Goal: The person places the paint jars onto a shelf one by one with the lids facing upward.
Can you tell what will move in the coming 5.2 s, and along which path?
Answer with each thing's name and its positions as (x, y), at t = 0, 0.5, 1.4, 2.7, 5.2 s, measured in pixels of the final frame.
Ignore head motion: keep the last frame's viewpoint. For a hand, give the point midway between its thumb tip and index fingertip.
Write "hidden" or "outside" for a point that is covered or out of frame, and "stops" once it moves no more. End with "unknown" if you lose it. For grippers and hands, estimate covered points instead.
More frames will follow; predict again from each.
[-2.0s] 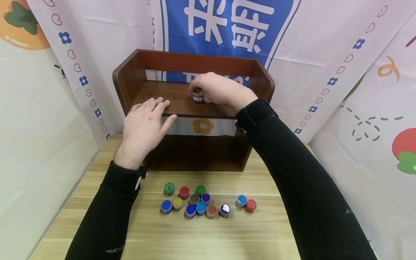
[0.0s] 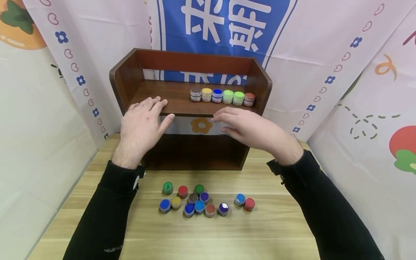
light blue-lidded paint jar: (240, 199) (240, 199) (240, 199) (240, 199) (231, 184)
right hand: (212, 128) (217, 147) (225, 174) (230, 200) (221, 185)

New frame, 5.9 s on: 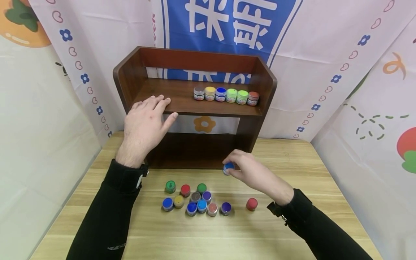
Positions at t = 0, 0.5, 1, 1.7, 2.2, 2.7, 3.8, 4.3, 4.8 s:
light blue-lidded paint jar: (229, 168) (224, 155) (219, 141) (210, 115) (204, 100) (195, 90) (187, 90) stops
right hand: (219, 169) (214, 155) (209, 140) (200, 115) (193, 100) (184, 89) (177, 88) (177, 90) (182, 92)

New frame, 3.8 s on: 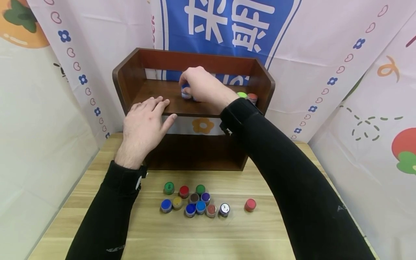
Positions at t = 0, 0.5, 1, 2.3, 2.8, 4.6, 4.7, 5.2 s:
right hand: (176, 90) (176, 92) (181, 93) (206, 135) (212, 155) (216, 211) stops

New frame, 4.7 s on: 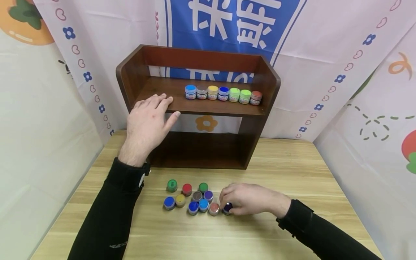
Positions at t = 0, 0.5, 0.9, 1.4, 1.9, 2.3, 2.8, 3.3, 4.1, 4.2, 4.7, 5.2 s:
dark indigo-lidded paint jar: (228, 208) (227, 207) (229, 201) (229, 200) (230, 189) (230, 174) (231, 163) (233, 160) hidden hidden hidden hidden
right hand: (220, 210) (220, 209) (220, 202) (219, 201) (221, 190) (222, 175) (222, 163) (228, 159) (231, 158) (231, 158) (230, 161) (233, 167)

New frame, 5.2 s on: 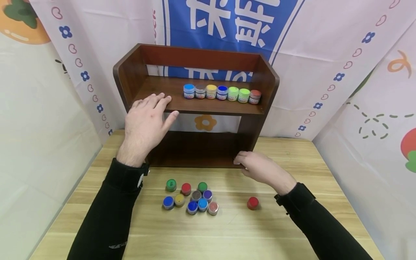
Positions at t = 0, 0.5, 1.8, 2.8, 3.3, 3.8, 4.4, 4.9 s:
red-lidded paint jar: (253, 203) (253, 203) (253, 204) (249, 194) (248, 195) (248, 194) (243, 188) (237, 176)
right hand: (232, 167) (236, 177) (248, 207) (238, 194) (240, 196) (241, 195) (234, 187) (228, 177)

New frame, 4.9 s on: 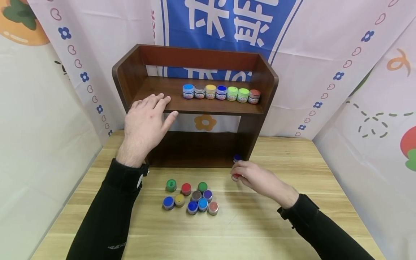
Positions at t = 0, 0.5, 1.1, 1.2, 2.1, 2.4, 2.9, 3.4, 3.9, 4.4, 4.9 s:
red-lidded paint jar: (237, 176) (232, 165) (230, 157) stops
right hand: (228, 177) (223, 166) (220, 157) (220, 156) (224, 158) (224, 159) (221, 158) (218, 157) (218, 166) (216, 177) (211, 190)

